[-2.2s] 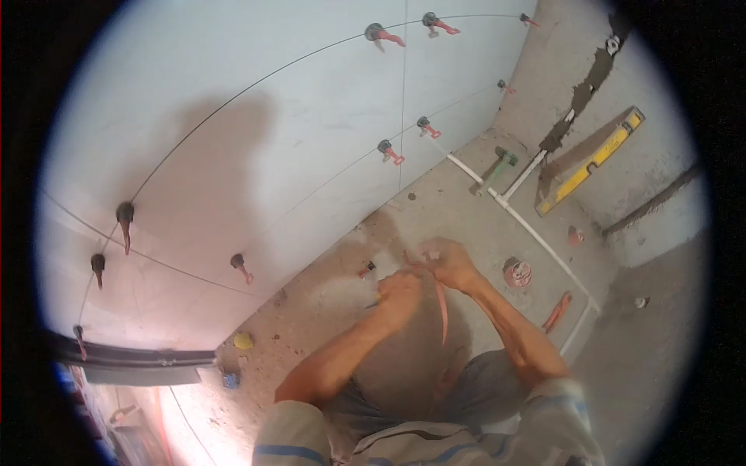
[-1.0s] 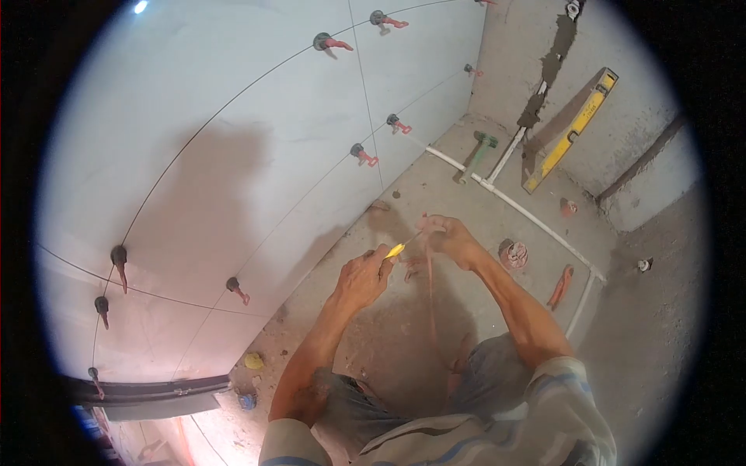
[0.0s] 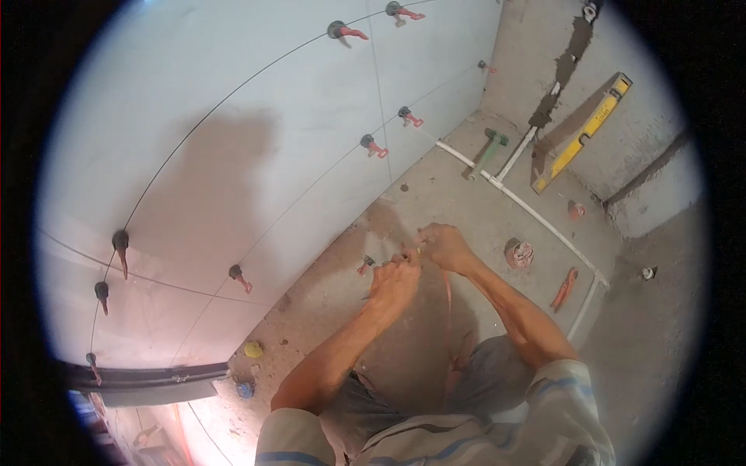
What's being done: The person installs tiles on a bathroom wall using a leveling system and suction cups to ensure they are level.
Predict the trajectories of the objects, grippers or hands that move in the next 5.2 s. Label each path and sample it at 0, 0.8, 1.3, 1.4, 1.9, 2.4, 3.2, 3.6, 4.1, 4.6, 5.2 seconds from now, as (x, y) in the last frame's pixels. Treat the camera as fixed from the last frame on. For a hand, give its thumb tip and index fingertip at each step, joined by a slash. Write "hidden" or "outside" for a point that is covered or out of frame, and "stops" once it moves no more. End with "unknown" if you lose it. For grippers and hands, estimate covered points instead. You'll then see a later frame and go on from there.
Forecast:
yellow utility knife: (390, 276) (366, 253) (396, 247) (397, 249) (404, 250) (379, 287) (394, 246) (407, 253) (392, 285) (374, 257) (401, 251)
orange plastic strap: (448, 288) (445, 286) (430, 273) (434, 282) (462, 285) (445, 282) (440, 278) (436, 283) (453, 297) (456, 280) (433, 281)
left hand: (402, 276)/(402, 258) (364, 265)/(359, 260) (392, 255)/(384, 248) (394, 257)/(385, 251) (397, 262)/(391, 256) (395, 281)/(394, 270) (390, 255)/(384, 250) (401, 262)/(393, 257) (404, 287)/(404, 278) (372, 266)/(366, 263) (396, 260)/(390, 253)
right hand: (421, 254)/(417, 242) (438, 233)/(431, 226) (429, 239)/(424, 221) (427, 242)/(420, 221) (427, 243)/(413, 228) (411, 252)/(398, 238) (432, 239)/(425, 219) (427, 248)/(417, 228) (412, 255)/(405, 240) (442, 225)/(438, 224) (427, 245)/(419, 226)

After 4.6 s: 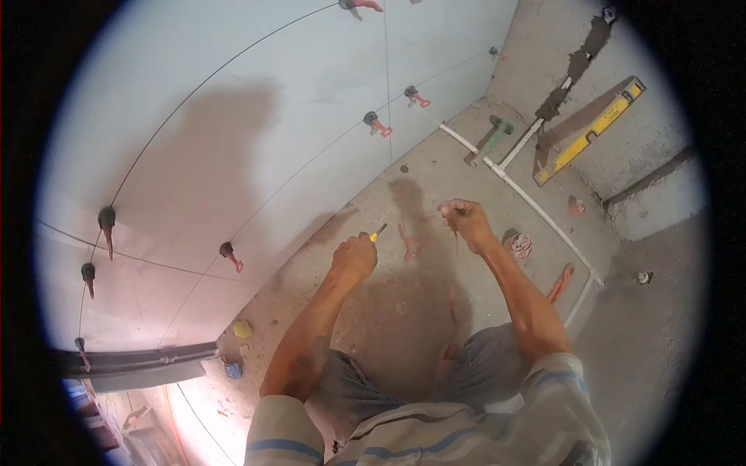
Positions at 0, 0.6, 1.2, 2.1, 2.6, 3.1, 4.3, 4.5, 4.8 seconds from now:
yellow utility knife: (372, 239) (401, 234) (412, 237) (377, 227) (407, 238) (409, 235) (402, 248) (409, 245) (413, 246)
orange plastic strap: (455, 268) (432, 268) (458, 273) (467, 272) (453, 271) (455, 272) (446, 274) (451, 279) (454, 278)
left hand: (369, 249)/(363, 245) (396, 243)/(389, 236) (400, 256)/(398, 246) (376, 236)/(367, 234) (403, 246)/(393, 243) (399, 252)/(395, 245) (398, 257)/(390, 252) (403, 257)/(396, 250) (405, 258)/(399, 251)
right hand: (444, 210)/(440, 209) (428, 230)/(421, 210) (421, 232)/(416, 217) (439, 221)/(432, 212) (436, 230)/(425, 211) (423, 239)/(413, 220) (442, 235)/(433, 215) (442, 238)/(429, 212) (435, 242)/(427, 223)

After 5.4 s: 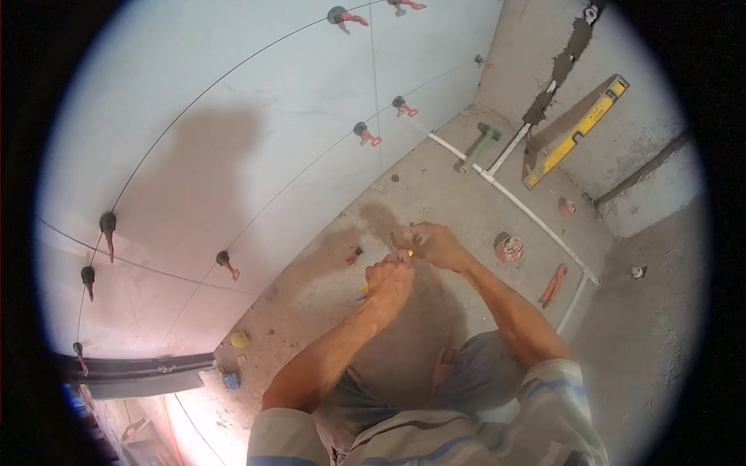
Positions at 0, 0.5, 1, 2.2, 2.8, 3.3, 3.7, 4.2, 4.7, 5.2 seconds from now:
yellow utility knife: (394, 267) (382, 269) (359, 252) (409, 265) (377, 268) (402, 258) (403, 256) (407, 259) (381, 258) (392, 250)
orange plastic strap: (439, 282) (426, 274) (440, 278) (435, 285) (443, 283) (445, 286) (438, 295) (458, 304) (481, 308) (468, 289)
left hand: (397, 273)/(394, 262) (399, 266)/(398, 258) (354, 262)/(349, 260) (396, 284)/(396, 267) (371, 279)/(366, 274) (396, 267)/(389, 261) (396, 269)/(391, 255) (394, 279)/(393, 267) (376, 274)/(371, 266) (387, 259)/(381, 255)
right hand: (410, 253)/(407, 239) (415, 249)/(404, 238) (428, 240)/(418, 232) (421, 266)/(407, 245) (434, 263)/(421, 243) (440, 253)/(432, 239) (423, 252)/(415, 230) (413, 252)/(407, 245) (424, 244)/(413, 237) (423, 250)/(411, 228)

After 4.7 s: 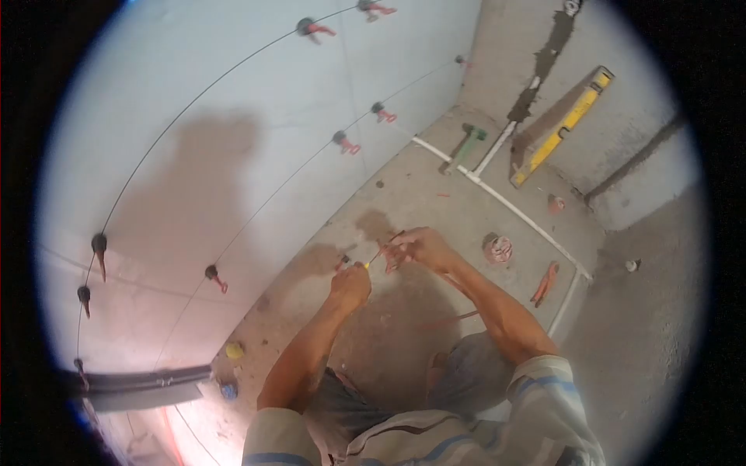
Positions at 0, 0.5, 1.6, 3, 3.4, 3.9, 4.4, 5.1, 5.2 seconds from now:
yellow utility knife: (366, 266) (373, 258) (372, 264) (383, 267) (361, 258) (379, 251) (393, 246) (395, 251) (396, 252)
orange plastic strap: (466, 312) (452, 293) (456, 288) (450, 297) (448, 278) (441, 269) (431, 269) (434, 273) (436, 273)
left hand: (361, 282)/(356, 274) (368, 267)/(362, 263) (367, 279)/(366, 271) (385, 277)/(378, 265) (359, 273)/(357, 267) (373, 261)/(365, 256) (384, 267)/(379, 256) stops
right hand: (405, 250)/(394, 244) (404, 257)/(391, 235) (398, 245)/(387, 233) (400, 253)/(385, 230) (412, 250)/(398, 235) (417, 241)/(402, 219) (405, 242)/(387, 217) (406, 239)/(392, 221) (407, 240)/(396, 222)

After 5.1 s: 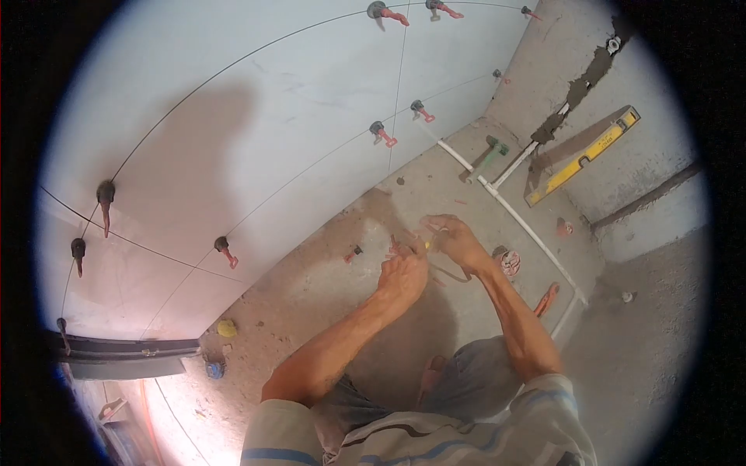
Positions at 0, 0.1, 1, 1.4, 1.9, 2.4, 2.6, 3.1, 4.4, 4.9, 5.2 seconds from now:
yellow utility knife: (422, 249) (423, 250) (422, 246) (415, 261) (407, 277) (368, 254) (392, 243) (395, 221) (384, 205) (421, 241) (419, 236)
orange plastic strap: (458, 276) (459, 277) (454, 273) (424, 252) (443, 264) (471, 276) (475, 266) (453, 269) (423, 250) (452, 236) (460, 254)
left hand: (414, 263)/(409, 252) (415, 264)/(411, 254) (413, 265)/(405, 247) (415, 270)/(410, 259) (407, 287)/(403, 280) (366, 265)/(358, 260) (388, 255)/(379, 247) (415, 225)/(412, 222) (402, 215)/(391, 212) (420, 250)/(407, 245) (417, 246)/(404, 241)
right hand: (436, 239)/(424, 220) (437, 240)/(427, 222) (435, 239)/(422, 223) (424, 257)/(413, 247) (418, 244)/(405, 229) (449, 234)/(442, 224) (457, 237)/(448, 215) (437, 248)/(426, 219) (419, 257)/(416, 221) (453, 228)/(446, 210) (457, 235)/(444, 210)

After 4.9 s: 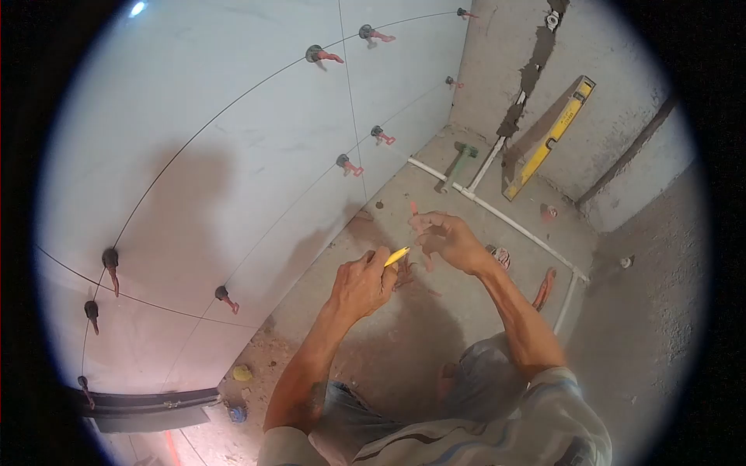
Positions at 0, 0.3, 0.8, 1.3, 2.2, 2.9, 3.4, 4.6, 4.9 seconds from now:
yellow utility knife: (394, 257) (393, 254) (400, 263) (365, 277) (398, 266) (401, 281) hidden (360, 240) (401, 252)
orange plastic strap: (423, 247) (434, 262) (431, 275) (446, 277) (446, 288) (441, 291) (429, 282) (429, 299) (454, 307)
left hand: (394, 266)/(381, 264) (393, 263)/(380, 261) (392, 280)/(387, 274) (359, 292)/(355, 290) (395, 280)/(387, 272) (354, 292)/(350, 288) (377, 217)/(373, 212) (375, 253)/(376, 245) (394, 260)/(392, 247)
right hand: (423, 240)/(413, 224) (427, 245)/(411, 225) (412, 258)/(403, 243) (427, 244)/(421, 239) (416, 260)/(404, 239) (403, 264)/(400, 264) (399, 260)/(390, 256) (393, 259)/(390, 264) (397, 262)/(395, 268)

